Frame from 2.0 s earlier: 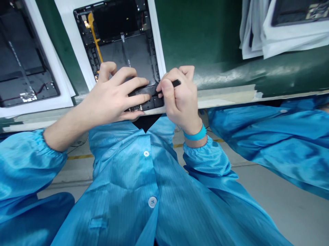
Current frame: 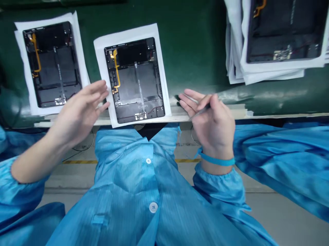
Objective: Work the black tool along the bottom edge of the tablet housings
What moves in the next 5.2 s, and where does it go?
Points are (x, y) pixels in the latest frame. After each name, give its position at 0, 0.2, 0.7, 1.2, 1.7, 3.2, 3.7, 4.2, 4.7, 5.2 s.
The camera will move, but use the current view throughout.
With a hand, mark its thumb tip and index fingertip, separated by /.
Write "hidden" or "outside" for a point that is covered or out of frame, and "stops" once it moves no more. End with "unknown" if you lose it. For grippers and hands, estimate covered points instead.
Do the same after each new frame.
black pointed tool: (203, 111) (188, 105) (179, 97) (142, 97) (180, 93) (233, 105) (287, 95) (140, 135) (170, 105) (169, 93)
black tablet housing on white sheet: (134, 81) (134, 81) (132, 88) (78, 71) (50, 80) (58, 72) stops
black tablet housing on white sheet: (288, 26) (288, 26) (288, 26) (288, 26) (288, 26) (283, 11) (277, 16) (138, 76) (135, 74) (135, 74)
left hand: (103, 88)/(107, 80) (98, 97)/(101, 89) (104, 80)/(103, 86) (43, 59)/(45, 65) (42, 10)/(24, 18) outside outside (109, 31)/(112, 41) (135, 103)/(137, 96) (148, 107)/(148, 104)
right hand: (213, 92)/(196, 113) (197, 83)/(183, 99) (176, 78)/(164, 86) (138, 76)/(130, 83) (188, 77)/(167, 92) (256, 87)/(215, 96) (321, 72)/(279, 75) (142, 122)/(127, 120) (170, 95)/(157, 106) (171, 83)/(162, 95)

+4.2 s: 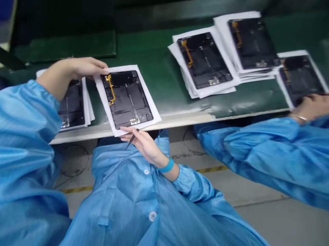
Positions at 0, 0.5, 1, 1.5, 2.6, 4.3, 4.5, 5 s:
black pointed tool: (132, 139) (151, 115) (149, 107) (149, 111) (142, 115) (143, 115) (143, 115) (145, 113)
left hand: (105, 72)/(107, 78) (126, 116)/(128, 112) (137, 120)/(137, 118) (136, 118)/(138, 120) (134, 118)/(130, 121) unknown
right hand: (131, 128)/(121, 129) (149, 108)/(143, 117) (149, 100)/(145, 109) (145, 108)/(146, 116) (139, 111)/(138, 119) (139, 111)/(139, 119) (138, 111)/(138, 119) (142, 108)/(140, 116)

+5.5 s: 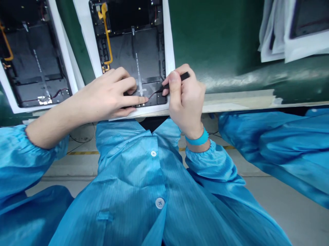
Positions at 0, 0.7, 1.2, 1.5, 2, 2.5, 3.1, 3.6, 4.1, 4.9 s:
left hand: (137, 106)/(146, 100) (141, 104)/(150, 97) (142, 104)/(149, 96) (143, 104)/(148, 97) (142, 103)/(150, 98) (143, 104)/(149, 98) (143, 103)/(152, 99) (142, 103)/(154, 100) (142, 104)/(155, 99) (144, 106)/(152, 98)
right hand: (173, 73)/(164, 89) (182, 68)/(165, 84) (178, 70)/(164, 87) (178, 71)/(164, 88) (178, 72)/(163, 90) (174, 78)/(160, 91) (174, 76)/(162, 92) (176, 73)/(163, 90) (164, 80)/(161, 92) (169, 74)/(160, 89)

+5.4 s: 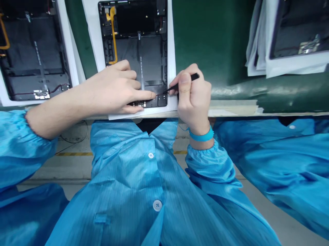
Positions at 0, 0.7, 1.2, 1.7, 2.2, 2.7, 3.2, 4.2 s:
black pointed tool: (180, 84) (177, 85) (162, 139) (148, 130) (83, 127) (83, 36) (67, 64) hidden
black tablet housing on white sheet: (136, 49) (136, 49) (137, 66) (128, 72) (38, 47) (44, 48) (38, 55) (31, 55)
left hand: (146, 109)/(151, 103) (143, 107)/(151, 98) (109, 11)/outside (89, 25)/(83, 21) outside outside outside outside
right hand: (183, 72)/(165, 89) (182, 74)/(167, 92) (169, 122)/(159, 140) (150, 120)/(143, 131) (58, 117)/(90, 132) (72, 47)/(87, 50) (62, 74)/(69, 72) (78, 59)/(97, 72)

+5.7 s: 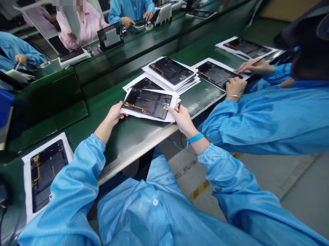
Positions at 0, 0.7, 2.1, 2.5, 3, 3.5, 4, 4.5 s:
black pointed tool: (178, 108) (127, 176) (129, 174) (134, 158) (140, 141) (130, 141) stops
black tablet housing on white sheet: (148, 103) (112, 139) (108, 148) (112, 144) (109, 145) (104, 146) stops
left hand: (125, 99)/(127, 105) (86, 132)/(89, 135) (89, 130)/(87, 132) (92, 132)/(88, 136) (87, 135)/(83, 140) (120, 158)/(122, 152) (129, 165)/(129, 151) (129, 165)/(132, 150)
right hand: (166, 107)/(178, 111) (118, 176)/(128, 181) (116, 177)/(127, 180) (127, 170)/(131, 179) (137, 144)/(146, 144) (126, 137)/(131, 143) (125, 141)/(131, 144) (125, 142)/(132, 145)

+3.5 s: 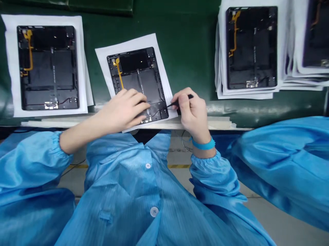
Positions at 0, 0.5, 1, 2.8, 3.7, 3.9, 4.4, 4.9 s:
black pointed tool: (179, 102) (178, 101) (176, 102) hidden (175, 155) (202, 142) (241, 113) (146, 141)
black tablet housing on white sheet: (138, 85) (138, 85) (138, 85) (30, 71) (27, 52) stops
black tablet housing on white sheet: (252, 48) (252, 48) (252, 48) (252, 48) (252, 48) (256, 41) (243, 49) (149, 81)
left hand: (145, 114)/(147, 106) (148, 126)/(157, 111) (148, 126)/(161, 113) (8, 17)/outside outside outside (214, 14)/(210, 14) (137, 30)/(127, 29)
right hand: (183, 93)/(171, 105) (171, 96)/(169, 106) (170, 98)/(168, 107) (34, 141)/(33, 156) (186, 147)/(159, 148) (221, 133)/(182, 134) (277, 95)/(250, 94) (159, 129)/(130, 119)

